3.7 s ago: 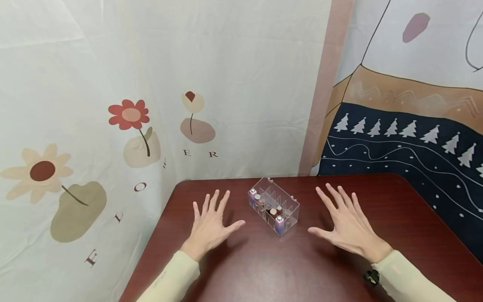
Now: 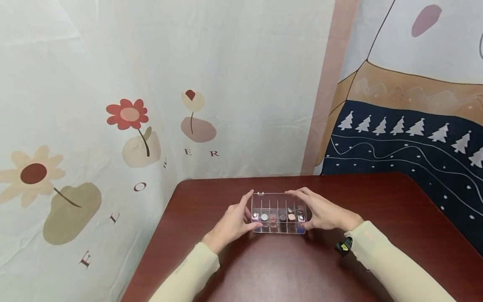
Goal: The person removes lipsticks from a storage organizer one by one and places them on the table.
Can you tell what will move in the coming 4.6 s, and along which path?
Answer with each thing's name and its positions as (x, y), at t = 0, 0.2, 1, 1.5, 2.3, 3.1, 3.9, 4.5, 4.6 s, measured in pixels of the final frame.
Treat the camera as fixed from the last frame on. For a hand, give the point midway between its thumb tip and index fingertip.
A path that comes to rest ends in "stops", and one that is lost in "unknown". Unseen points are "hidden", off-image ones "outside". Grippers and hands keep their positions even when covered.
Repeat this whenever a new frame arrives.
left hand: (251, 208) (253, 211) (252, 212) (253, 213) (254, 220) (254, 220) (254, 221) (253, 218) (252, 217)

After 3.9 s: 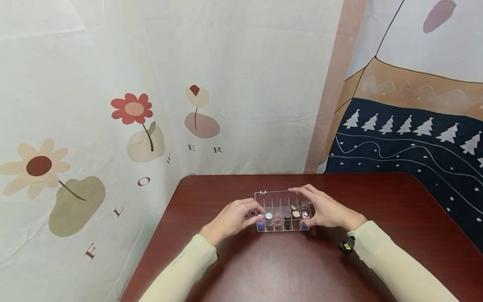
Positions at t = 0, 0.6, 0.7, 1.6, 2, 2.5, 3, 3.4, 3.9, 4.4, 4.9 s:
pink and blue lipstick: (260, 222) (260, 222) (260, 220) (254, 201) (246, 194) (242, 199) stops
left hand: (256, 218) (255, 215) (255, 214) (246, 196) (239, 189) (236, 193) (235, 196) stops

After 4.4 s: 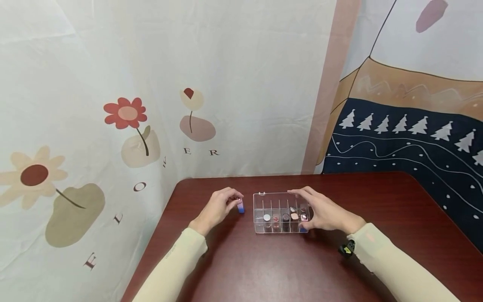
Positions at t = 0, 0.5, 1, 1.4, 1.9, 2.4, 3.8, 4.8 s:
left hand: (235, 200) (235, 200) (241, 200) (250, 206) (257, 214) (262, 218) stops

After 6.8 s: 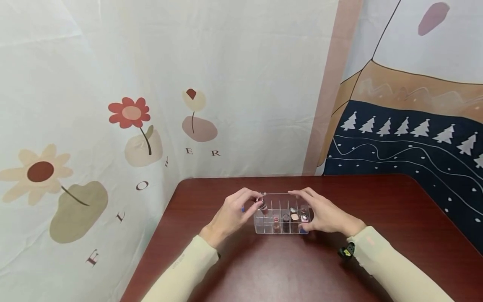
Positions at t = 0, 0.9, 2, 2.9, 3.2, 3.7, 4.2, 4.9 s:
round silver-capped lipstick: (262, 205) (255, 196) (245, 191) (232, 186) (227, 187) (225, 190) (225, 194) (229, 202)
left hand: (255, 202) (243, 197) (240, 189) (228, 188) (224, 188) (222, 191) (223, 195) (225, 201)

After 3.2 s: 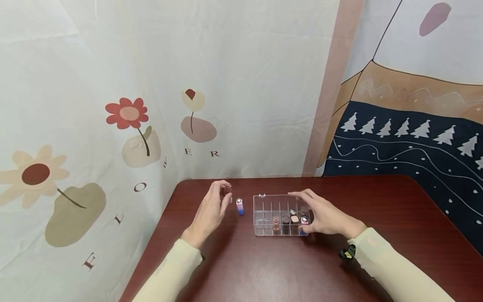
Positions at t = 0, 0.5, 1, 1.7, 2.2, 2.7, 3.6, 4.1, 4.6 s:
round silver-capped lipstick: (226, 189) (225, 192) (225, 195) (228, 204) stops
left hand: (223, 190) (221, 192) (222, 197) (224, 203) (225, 204) (225, 202) (228, 200) (246, 207) (258, 212)

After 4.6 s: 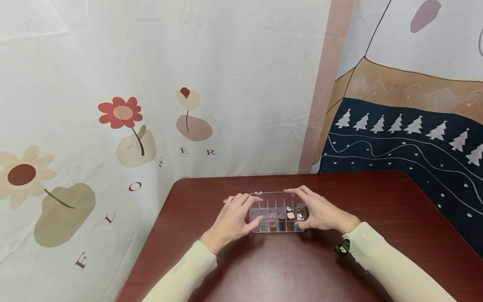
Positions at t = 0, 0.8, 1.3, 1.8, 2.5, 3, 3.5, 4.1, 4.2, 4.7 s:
slim rose-gold lipstick: (272, 221) (272, 221) (272, 221) (272, 217) (271, 217) (271, 215) (267, 210) (254, 204) (252, 204) (241, 205)
left hand: (255, 210) (270, 217) (271, 217) (267, 218) (266, 215) (266, 211) (259, 206) (247, 201) (245, 201) (234, 201)

